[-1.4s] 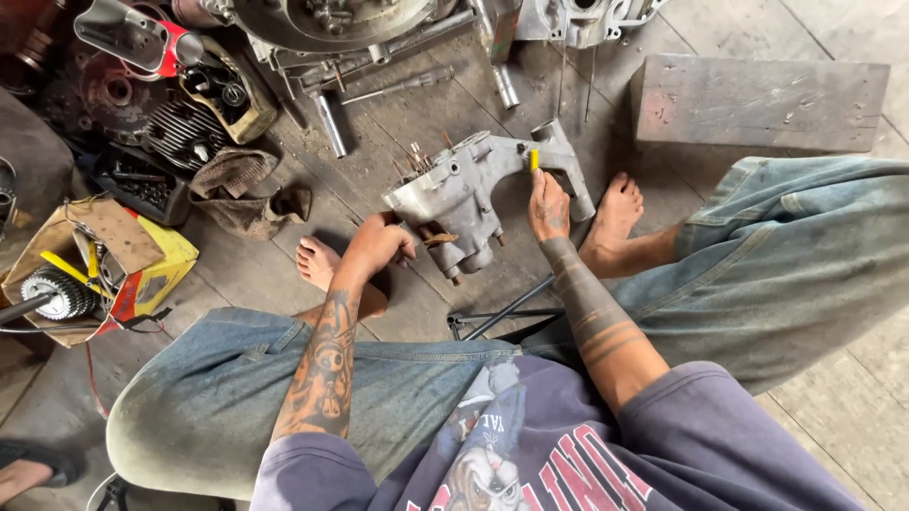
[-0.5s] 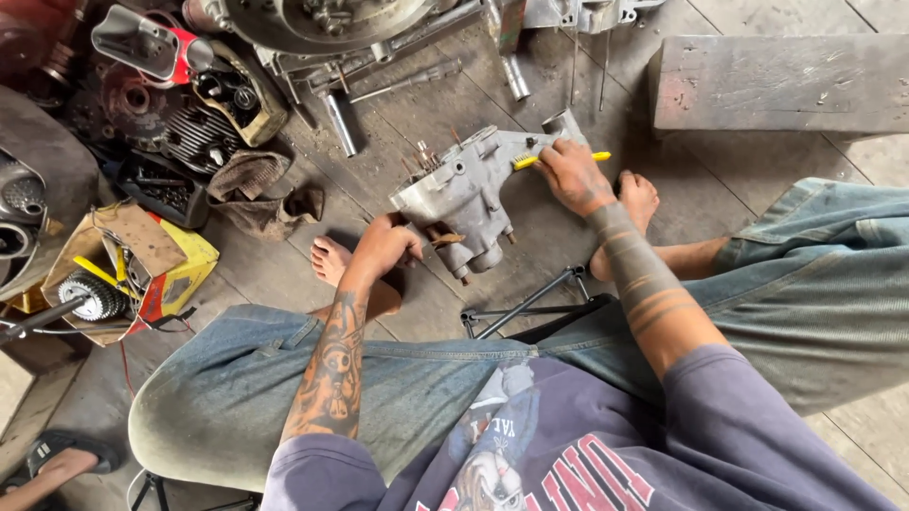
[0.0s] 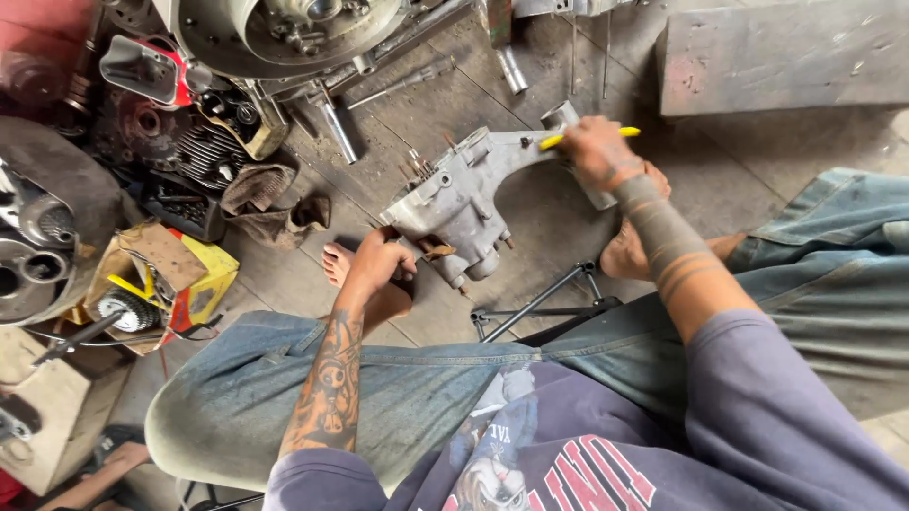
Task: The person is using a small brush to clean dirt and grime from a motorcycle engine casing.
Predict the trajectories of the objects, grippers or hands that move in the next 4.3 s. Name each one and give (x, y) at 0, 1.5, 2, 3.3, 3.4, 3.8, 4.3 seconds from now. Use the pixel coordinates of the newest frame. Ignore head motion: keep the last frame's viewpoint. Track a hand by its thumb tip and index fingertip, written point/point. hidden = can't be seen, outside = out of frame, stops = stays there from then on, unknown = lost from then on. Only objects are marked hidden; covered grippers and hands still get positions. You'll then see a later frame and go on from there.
small yellow brush: (585, 138) (565, 171) (588, 185) (612, 176) (598, 170) (594, 101) (554, 115)
left hand: (415, 266)/(410, 243) (414, 270)/(414, 254) (409, 276)/(411, 276) stops
right hand: (572, 148)/(574, 148) (549, 156)/(554, 162) (563, 172)/(578, 174) (567, 167)/(574, 173) (569, 165)/(568, 169) (562, 120)/(559, 124) (543, 129)/(541, 132)

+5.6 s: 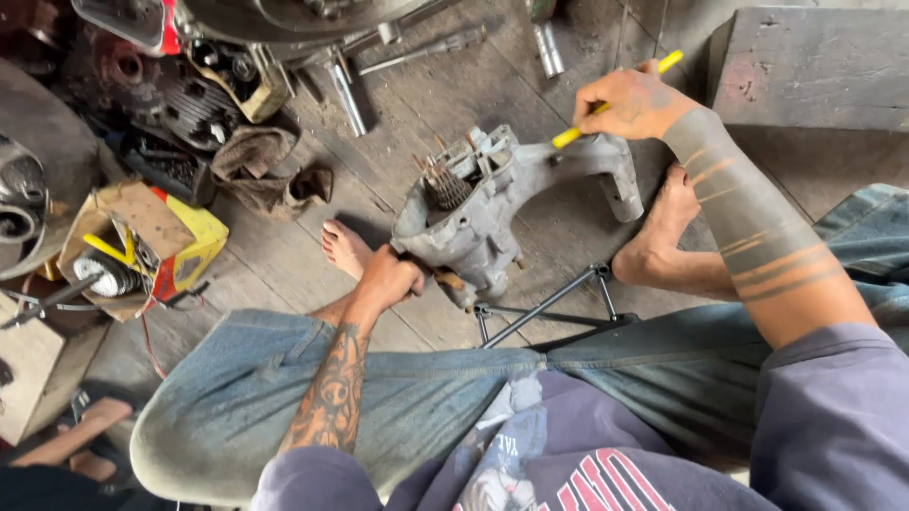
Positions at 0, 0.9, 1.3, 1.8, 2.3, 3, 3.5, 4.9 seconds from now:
small yellow brush: (611, 102) (606, 163) (624, 155) (653, 142) (616, 143) (658, 132) (669, 146) (592, 158)
left hand: (415, 284)/(416, 289) (421, 271)/(421, 261) (423, 271)/(421, 267) (421, 267)/(419, 270) (421, 266)/(421, 259) (424, 264)/(422, 255) (419, 265)/(419, 258) (421, 266)/(419, 265)
right hand: (591, 124)/(592, 129) (583, 173)/(587, 156) (603, 165)/(608, 153) (653, 149)/(659, 138) (599, 152)/(598, 142) (613, 145)/(617, 138) (630, 149)/(630, 144) (573, 164)/(577, 160)

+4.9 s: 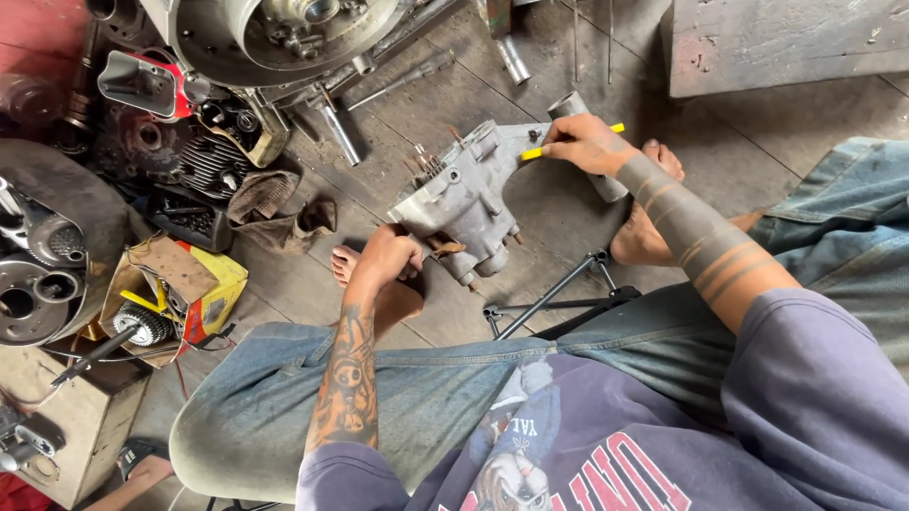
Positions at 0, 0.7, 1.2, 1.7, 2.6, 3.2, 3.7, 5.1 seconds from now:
small yellow brush: (568, 143) (575, 145) (591, 133) (589, 131) (621, 130) (639, 139) (633, 132) (598, 159)
right hand: (551, 152)/(555, 149) (577, 143)/(580, 145) (567, 140)/(574, 140) (559, 136)/(569, 135) (589, 154)/(598, 148) (612, 146)/(619, 143) (601, 152)/(613, 144) (596, 159)/(603, 161)

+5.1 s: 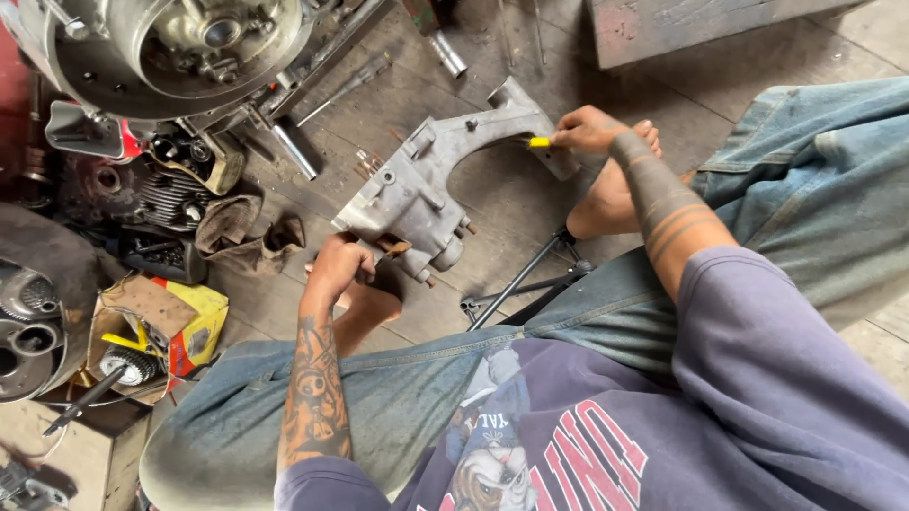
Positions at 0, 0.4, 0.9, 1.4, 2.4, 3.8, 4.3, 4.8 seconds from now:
small yellow brush: (551, 142) (604, 124) (610, 126) (607, 126) (619, 159) (662, 134) (635, 137) (563, 152)
grey engine casing with mounting arm: (418, 182) (419, 186) (421, 179) (420, 177) (418, 178) (414, 191) (413, 195) (393, 208)
right hand: (549, 141)/(557, 143) (574, 135)/(584, 132) (584, 135)/(593, 134) (582, 148)/(594, 143) (583, 174)/(612, 164) (621, 153)/(638, 148) (603, 149)/(614, 144) (538, 162)/(552, 153)

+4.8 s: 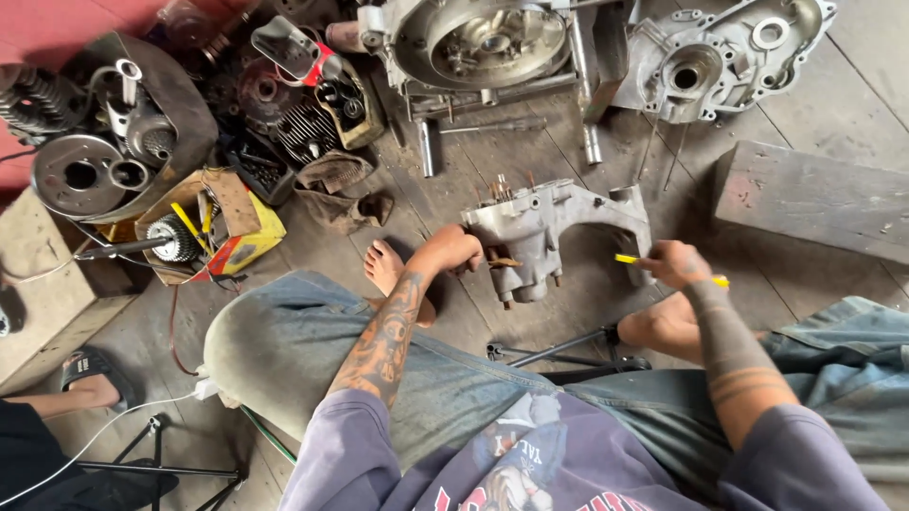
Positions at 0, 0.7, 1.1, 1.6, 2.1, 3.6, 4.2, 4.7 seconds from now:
small yellow brush: (668, 270) (709, 270) (696, 263) (729, 270) (678, 223) (668, 215) (667, 202) (669, 210)
grey engine casing with mounting arm: (537, 229) (548, 225) (559, 231) stops
right hand: (643, 266)/(655, 266) (676, 266)/(690, 265) (662, 263)/(676, 265) (695, 250)/(706, 253) (681, 227)/(686, 231) (672, 221)/(672, 228) (673, 207)/(671, 214) (672, 216)/(672, 224)

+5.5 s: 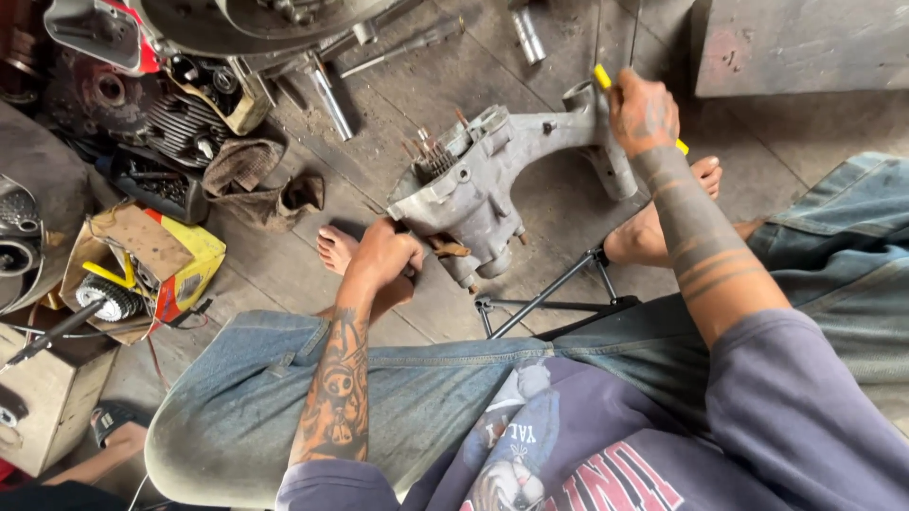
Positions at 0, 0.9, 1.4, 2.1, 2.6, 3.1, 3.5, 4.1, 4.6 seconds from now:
small yellow brush: (636, 108) (643, 121) (636, 112) (646, 115) (641, 98) (627, 105) (629, 112) (621, 87) (616, 76)
left hand: (415, 256)/(413, 268) (416, 264)/(418, 259) (414, 254)/(416, 266) (412, 256)/(414, 267) (410, 257)/(411, 269) (409, 257)/(409, 267) (408, 255)/(407, 268) (413, 260)/(410, 260) (371, 211)/(382, 214)
right hand: (614, 92)/(627, 99) (618, 107)/(630, 113) (615, 99)/(631, 103) (612, 105)/(627, 107) (602, 95)/(613, 98) (607, 93)/(615, 96) (607, 96)/(617, 100) (619, 95)/(619, 119) (618, 79)/(613, 106)

